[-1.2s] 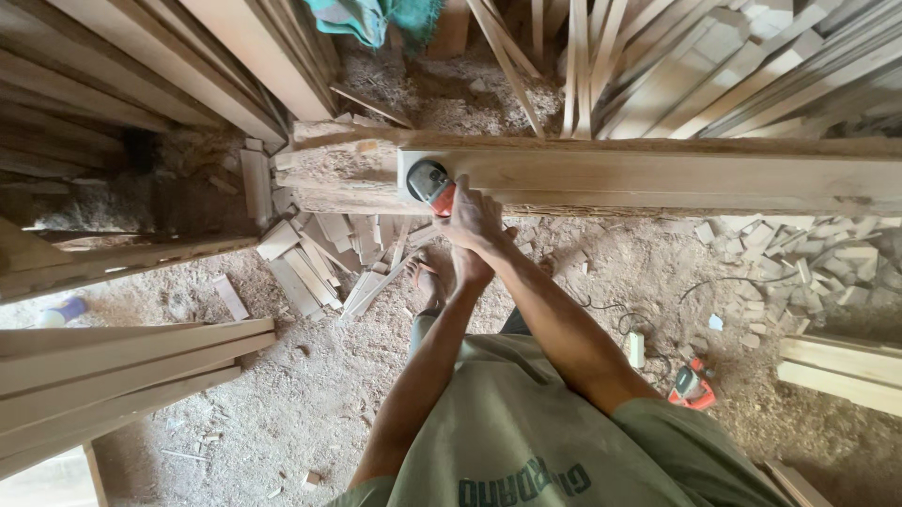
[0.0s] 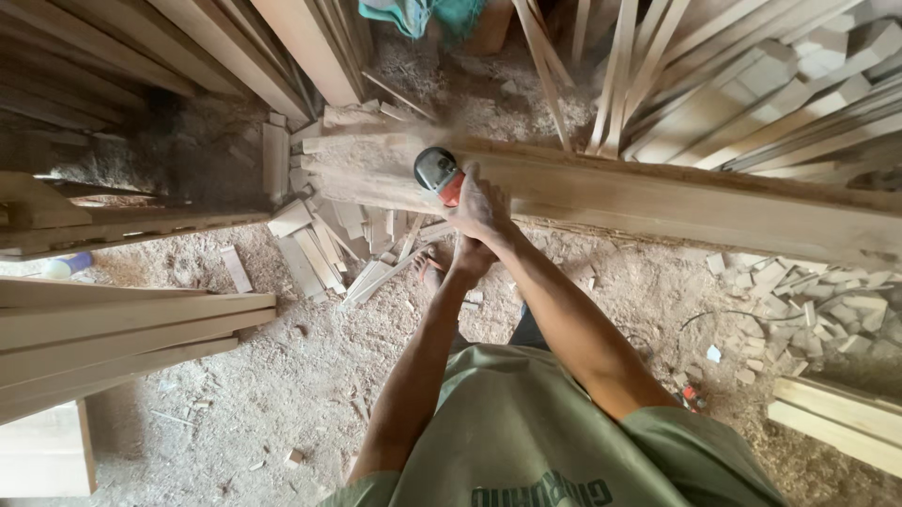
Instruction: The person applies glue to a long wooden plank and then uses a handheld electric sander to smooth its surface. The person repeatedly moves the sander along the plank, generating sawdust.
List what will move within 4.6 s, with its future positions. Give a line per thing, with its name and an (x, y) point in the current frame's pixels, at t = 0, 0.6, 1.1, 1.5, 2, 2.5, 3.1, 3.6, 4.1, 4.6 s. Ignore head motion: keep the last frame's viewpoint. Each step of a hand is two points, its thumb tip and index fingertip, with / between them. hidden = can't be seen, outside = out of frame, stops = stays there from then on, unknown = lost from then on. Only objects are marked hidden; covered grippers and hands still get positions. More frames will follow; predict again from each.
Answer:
orange and grey handheld electric sander: (443, 177) (609, 199) (680, 224) (502, 177) (576, 193) (800, 221) (800, 225) (656, 185) (884, 196) outside
left hand: (510, 230)/(498, 208) (663, 277)/(656, 253) (699, 301)/(697, 281) (553, 248)/(551, 232) (554, 245)/(552, 230) (564, 167)/(514, 135) (570, 162)/(540, 136) (560, 143)/(542, 126) (641, 161)/(611, 129) (712, 165)/(667, 135)
right hand: (452, 208)/(473, 172) (599, 234)/(642, 209) (656, 251)/(700, 241) (501, 211)/(535, 175) (575, 226)/(608, 192) (782, 253)/(832, 236) (787, 250)/(836, 234) (662, 220)/(686, 185) (870, 232)/outside outside

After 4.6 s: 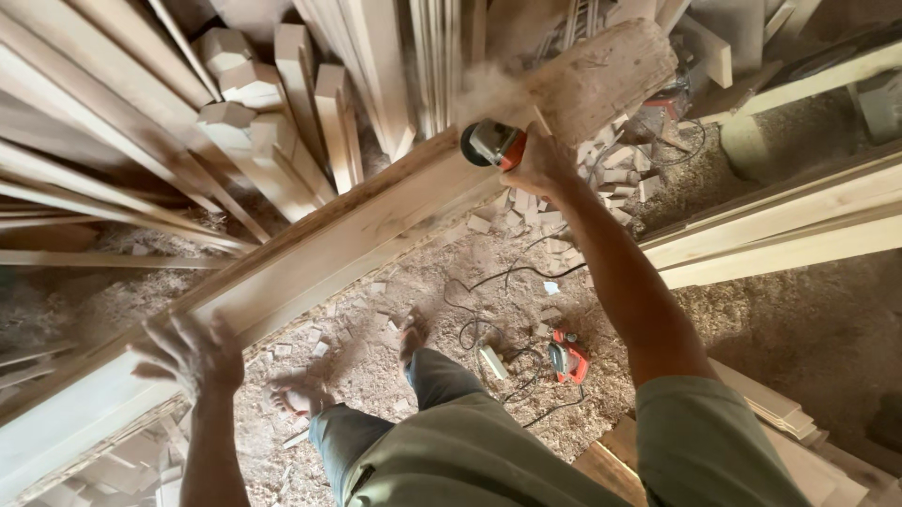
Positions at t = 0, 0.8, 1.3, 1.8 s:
orange and grey handheld electric sander: (496, 145) (419, 191) (303, 271) (499, 171)
left hand: (210, 312)/(171, 304) (200, 324)/(176, 313) (195, 324)/(160, 314) (235, 338)/(159, 320)
right hand: (507, 181)/(527, 131) (440, 228)/(454, 180) (341, 301)/(332, 254) (509, 207)/(534, 164)

